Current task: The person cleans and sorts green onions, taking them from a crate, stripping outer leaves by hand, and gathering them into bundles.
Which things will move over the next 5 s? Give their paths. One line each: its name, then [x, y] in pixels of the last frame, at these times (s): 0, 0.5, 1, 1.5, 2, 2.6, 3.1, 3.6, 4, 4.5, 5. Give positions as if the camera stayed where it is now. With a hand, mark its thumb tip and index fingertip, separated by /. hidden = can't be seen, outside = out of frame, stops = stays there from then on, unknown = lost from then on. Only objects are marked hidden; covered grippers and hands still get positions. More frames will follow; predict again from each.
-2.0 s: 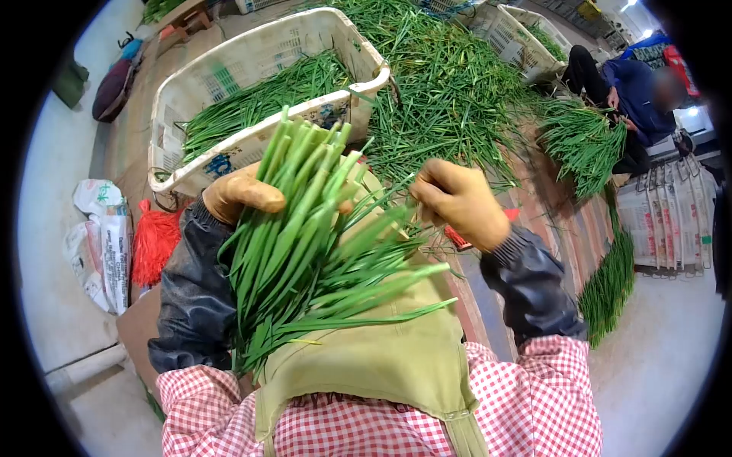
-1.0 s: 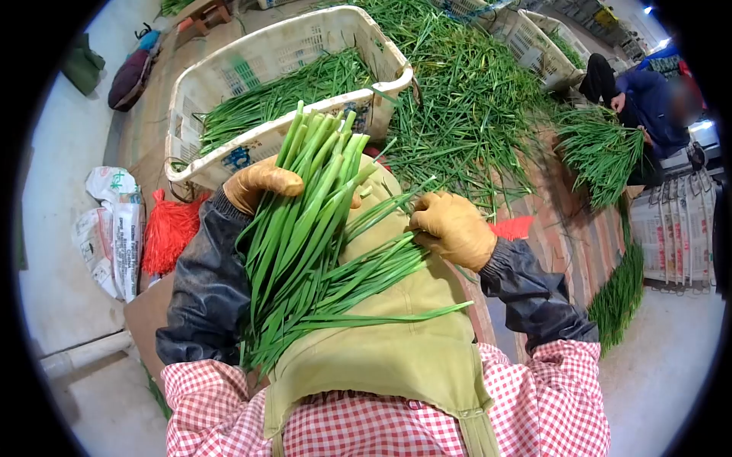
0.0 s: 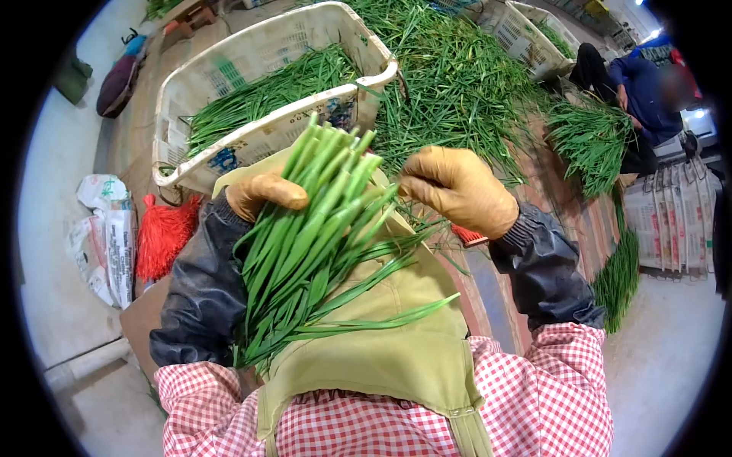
bunch of green onions: [309, 223] [300, 218] [297, 225] [296, 226] [278, 222] [249, 223] [281, 231] [277, 225] [293, 233] [261, 223] [258, 225]
single green onion stalk: [375, 324] [375, 324] [375, 324] [375, 324] [375, 324] [375, 324] [375, 324] [375, 324] [375, 324] [358, 325] [362, 320]
left hand: [300, 199]/[349, 157] [291, 190]/[348, 169] [294, 195]/[352, 167] [289, 200]/[334, 186] [258, 178]/[316, 160] [201, 201]/[286, 131] [259, 194]/[311, 167] [251, 188]/[304, 154] [268, 194]/[315, 160] [224, 184]/[300, 150] [220, 187]/[300, 155]
right hand: [405, 189]/[407, 181] [408, 225]/[407, 211] [353, 250]/[351, 253] [361, 182]/[362, 190] [405, 243]/[404, 232] [443, 208]/[446, 208] [354, 117]/[353, 134] [409, 256]/[398, 247] [379, 165]/[374, 150] [439, 298]/[431, 288] [447, 292]/[437, 281]

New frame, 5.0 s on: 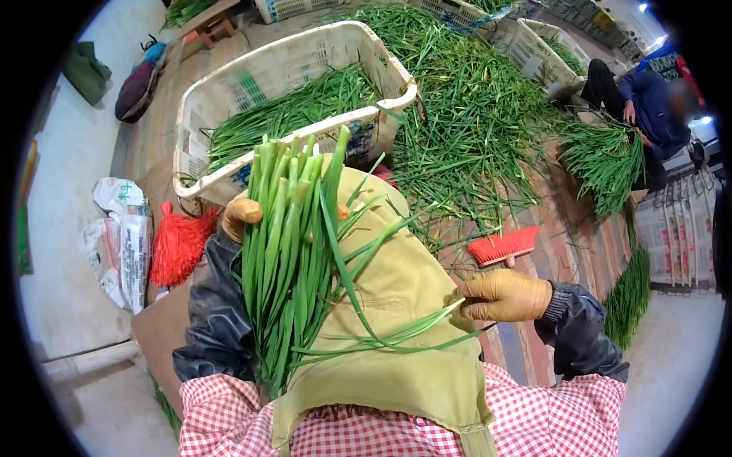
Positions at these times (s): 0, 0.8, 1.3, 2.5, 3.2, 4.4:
bunch of green onions: [287, 246] [282, 243] [286, 245] [667, 125] [464, 171] [296, 29]
left hand: [252, 207]/[328, 179] [260, 202]/[307, 185] [276, 203]/[315, 187] [439, 165]/[414, 102] [470, 142]/[467, 139] outside/[355, 2]
right hand: [464, 313]/[455, 303] [343, 166]/[340, 110] [368, 127]/[340, 130] unknown

